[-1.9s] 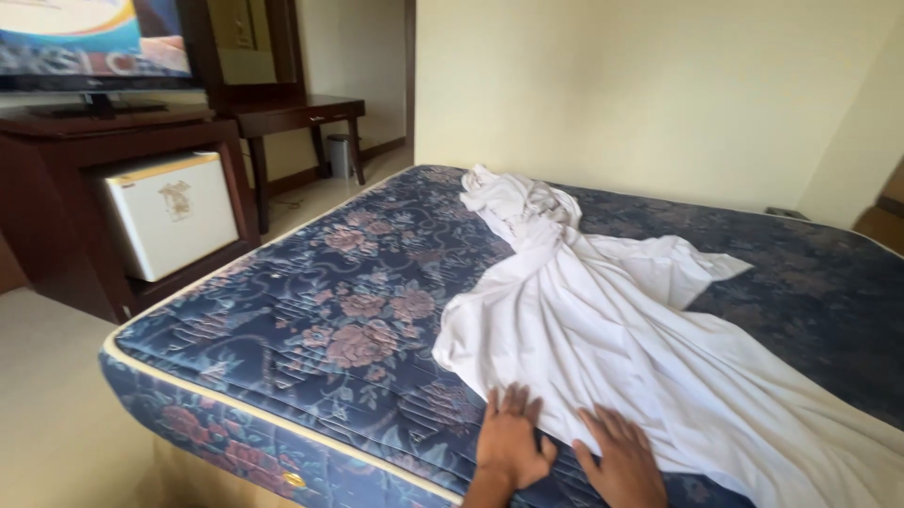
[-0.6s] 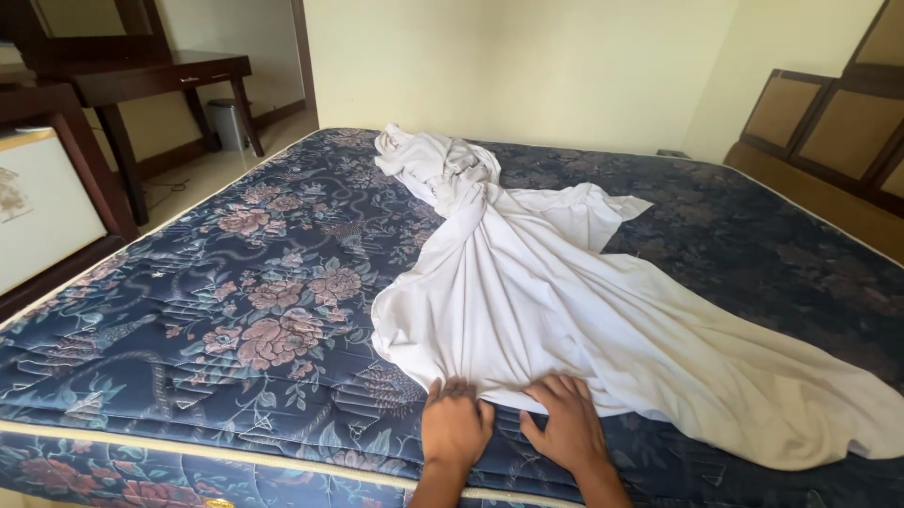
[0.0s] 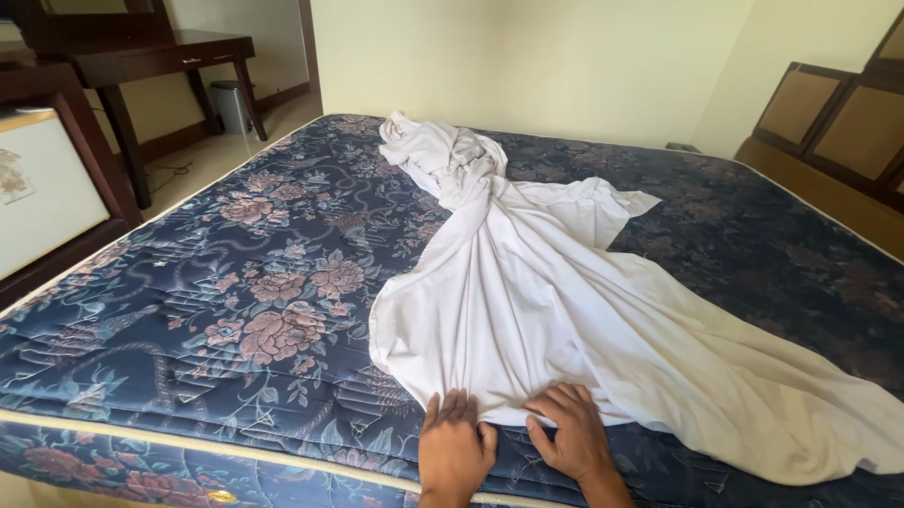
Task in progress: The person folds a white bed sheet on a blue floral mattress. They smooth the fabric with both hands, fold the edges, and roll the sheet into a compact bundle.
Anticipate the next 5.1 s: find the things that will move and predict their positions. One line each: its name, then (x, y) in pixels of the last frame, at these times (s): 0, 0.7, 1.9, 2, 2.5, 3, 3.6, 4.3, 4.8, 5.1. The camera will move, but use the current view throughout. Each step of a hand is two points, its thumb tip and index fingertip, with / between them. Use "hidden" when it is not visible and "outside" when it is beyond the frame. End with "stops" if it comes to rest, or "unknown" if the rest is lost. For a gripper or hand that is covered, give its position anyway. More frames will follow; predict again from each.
left hand: (483, 422)/(470, 400) (456, 372)/(433, 340) (444, 415)/(427, 374) (461, 418)/(447, 374) (524, 450)/(521, 417) (523, 454)/(521, 417) (522, 449)/(521, 415) (497, 450)/(506, 434) (492, 455)/(494, 418) (590, 467)/(584, 427)
right hand: (528, 419)/(531, 406) (501, 404)/(498, 375) (557, 432)/(552, 401) (567, 440)/(564, 410) (571, 440)/(561, 417) (571, 438)/(563, 413) (566, 432)/(561, 412) (557, 449)/(550, 437) (562, 462)/(549, 437) (637, 456)/(628, 421)

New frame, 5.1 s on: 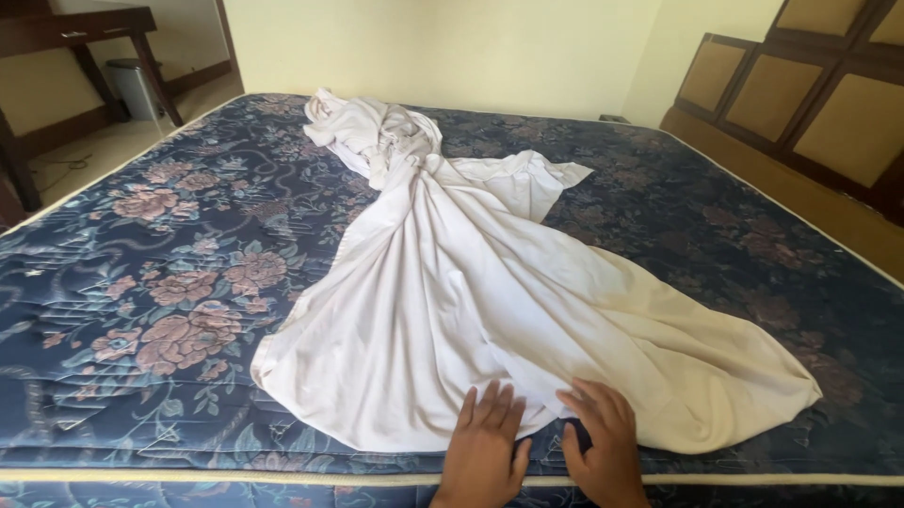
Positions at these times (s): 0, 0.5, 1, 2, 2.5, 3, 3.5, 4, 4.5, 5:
white bed sheet: (469, 282) (466, 281) (462, 284) (458, 283) (460, 273) (457, 260) (460, 241) (460, 236) (456, 232) (456, 258)
left hand: (526, 442)/(520, 403) (520, 445)/(521, 410) (460, 464)/(467, 431) (469, 443)/(472, 430) (473, 446)/(485, 430) (428, 336)/(432, 330) (428, 297)/(436, 291) (429, 291)/(436, 284) (437, 299)/(445, 283) (486, 385)/(491, 358)
right hand: (570, 427)/(560, 394) (587, 425)/(592, 381) (591, 426)/(579, 398) (613, 424)/(599, 398) (625, 425)/(613, 389) (650, 334)/(625, 306) (597, 287)/(594, 265) (594, 287)/(586, 275) (616, 316)/(612, 305) (546, 368)/(542, 355)

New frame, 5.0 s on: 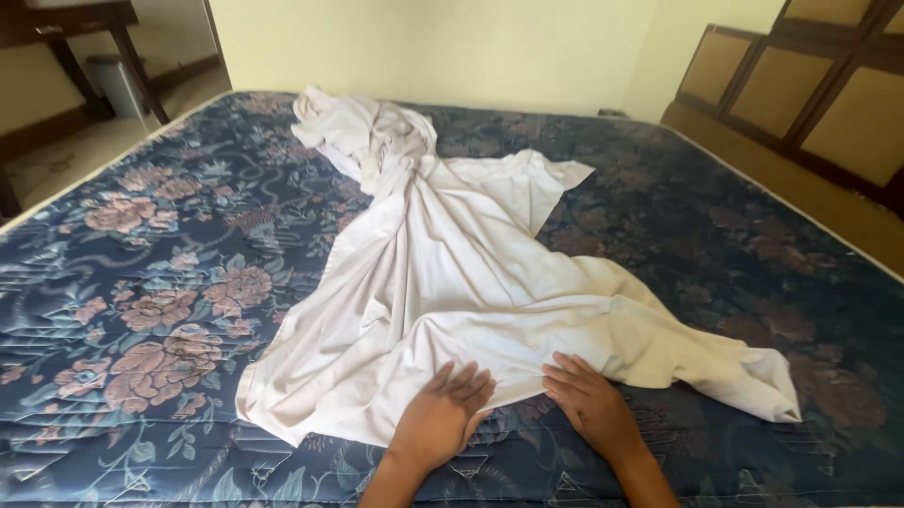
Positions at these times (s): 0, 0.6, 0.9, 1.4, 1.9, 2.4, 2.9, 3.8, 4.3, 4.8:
white bed sheet: (452, 275) (467, 301) (455, 311) (472, 306) (474, 310) (473, 293) (462, 275) (466, 242) (484, 237) (472, 230)
left hand: (485, 415)/(491, 385) (547, 502)/(552, 467) outside/(594, 489) outside (673, 482)/(685, 448) (627, 438)/(628, 395) (603, 385)/(597, 354) (574, 303)/(563, 281) (580, 304)/(590, 281) (526, 355)/(539, 338)
right hand: (550, 395)/(546, 382) (619, 471)/(615, 459) (661, 498)/(655, 484) outside (753, 489)/(761, 454) (663, 445)/(684, 400) (634, 385)/(639, 347) (601, 282)/(597, 263) (604, 282)/(608, 266) (542, 339)/(538, 320)

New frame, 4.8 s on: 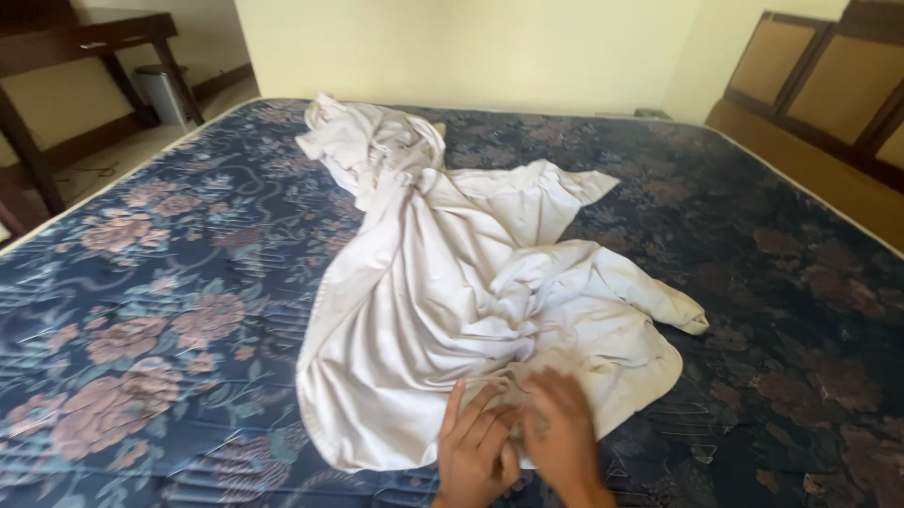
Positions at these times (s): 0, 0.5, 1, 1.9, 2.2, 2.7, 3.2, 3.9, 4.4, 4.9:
white bed sheet: (452, 275) (454, 280) (452, 284) (443, 316) (432, 298) (438, 273) (441, 276) (400, 301) (392, 318) (400, 310)
left hand: (502, 432)/(518, 415) (368, 409)/(361, 366) (377, 429)/(348, 389) outside/(329, 493) (343, 486)/(342, 467) (354, 349)/(358, 317) (355, 358)/(350, 320) (278, 436)/(253, 403) outside/(213, 477) outside/(287, 465)
right hand: (530, 407)/(525, 384) (373, 455)/(378, 410) (391, 462)/(375, 425) outside outside/(396, 454) (315, 425)/(354, 369) (324, 431)/(346, 386) outside/(299, 461) outside (420, 501)/(404, 461)

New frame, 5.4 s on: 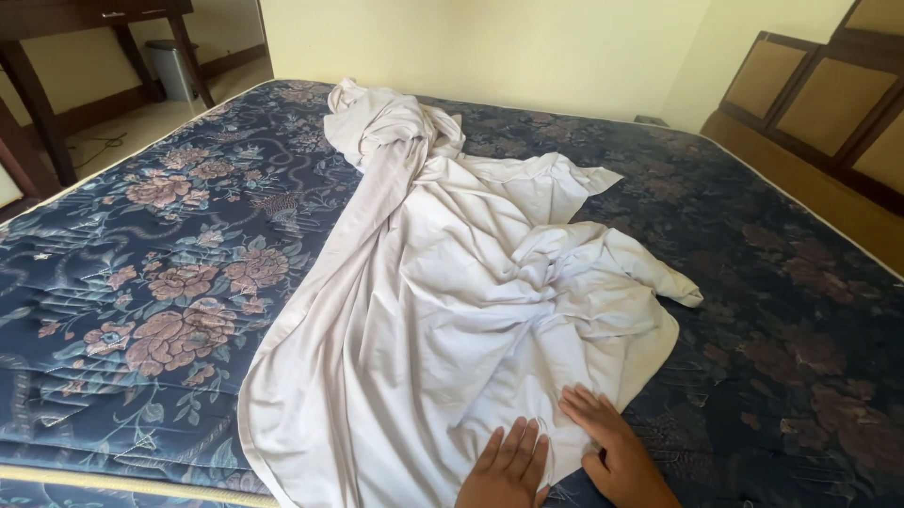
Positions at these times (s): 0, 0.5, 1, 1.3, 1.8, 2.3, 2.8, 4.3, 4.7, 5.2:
white bed sheet: (445, 268) (447, 275) (449, 273) (448, 264) (436, 213) (443, 196) (445, 201) (439, 211) (451, 231) (465, 272)
left hand: (546, 488)/(540, 436) (549, 486)/(544, 450) (558, 479)/(548, 454) (579, 441)/(568, 415) (487, 287)/(479, 267) (445, 232)/(435, 214) (440, 262)/(433, 243) (469, 281)/(465, 264) (519, 367)/(512, 353) (599, 466)/(588, 433)
right hand: (591, 453)/(562, 402) (598, 433)/(573, 414) (608, 434)/(577, 417) (605, 357)/(583, 332) (531, 242)/(513, 223) (494, 214)/(481, 201) (483, 232)/(473, 221) (510, 280)/(503, 265) (565, 349)/(555, 337) (650, 446)/(634, 427)

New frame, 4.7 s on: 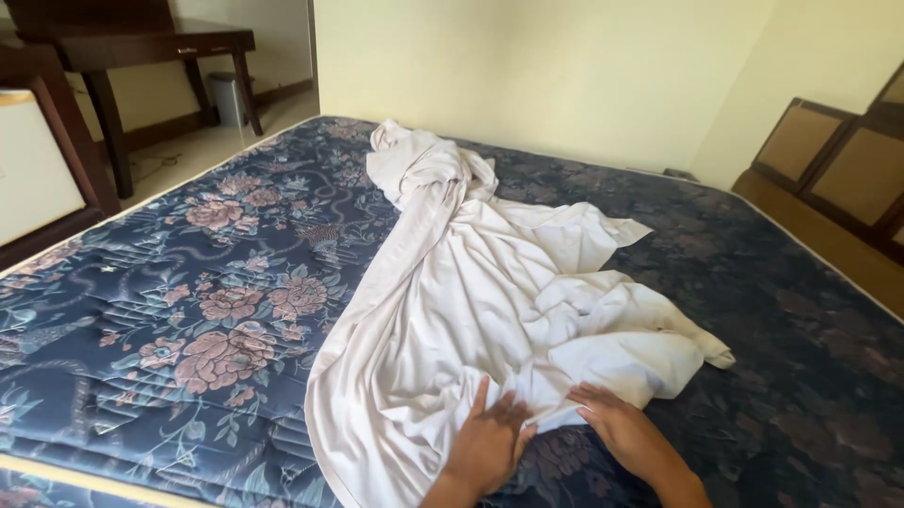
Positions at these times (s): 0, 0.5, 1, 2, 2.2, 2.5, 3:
white bed sheet: (473, 282) (484, 325) (489, 335) (492, 335) (493, 342) (495, 345) (484, 343)
left hand: (533, 430)/(527, 413) outside outside outside outside outside outside
right hand: (582, 414)/(572, 400) outside/(652, 506) outside outside outside outside outside

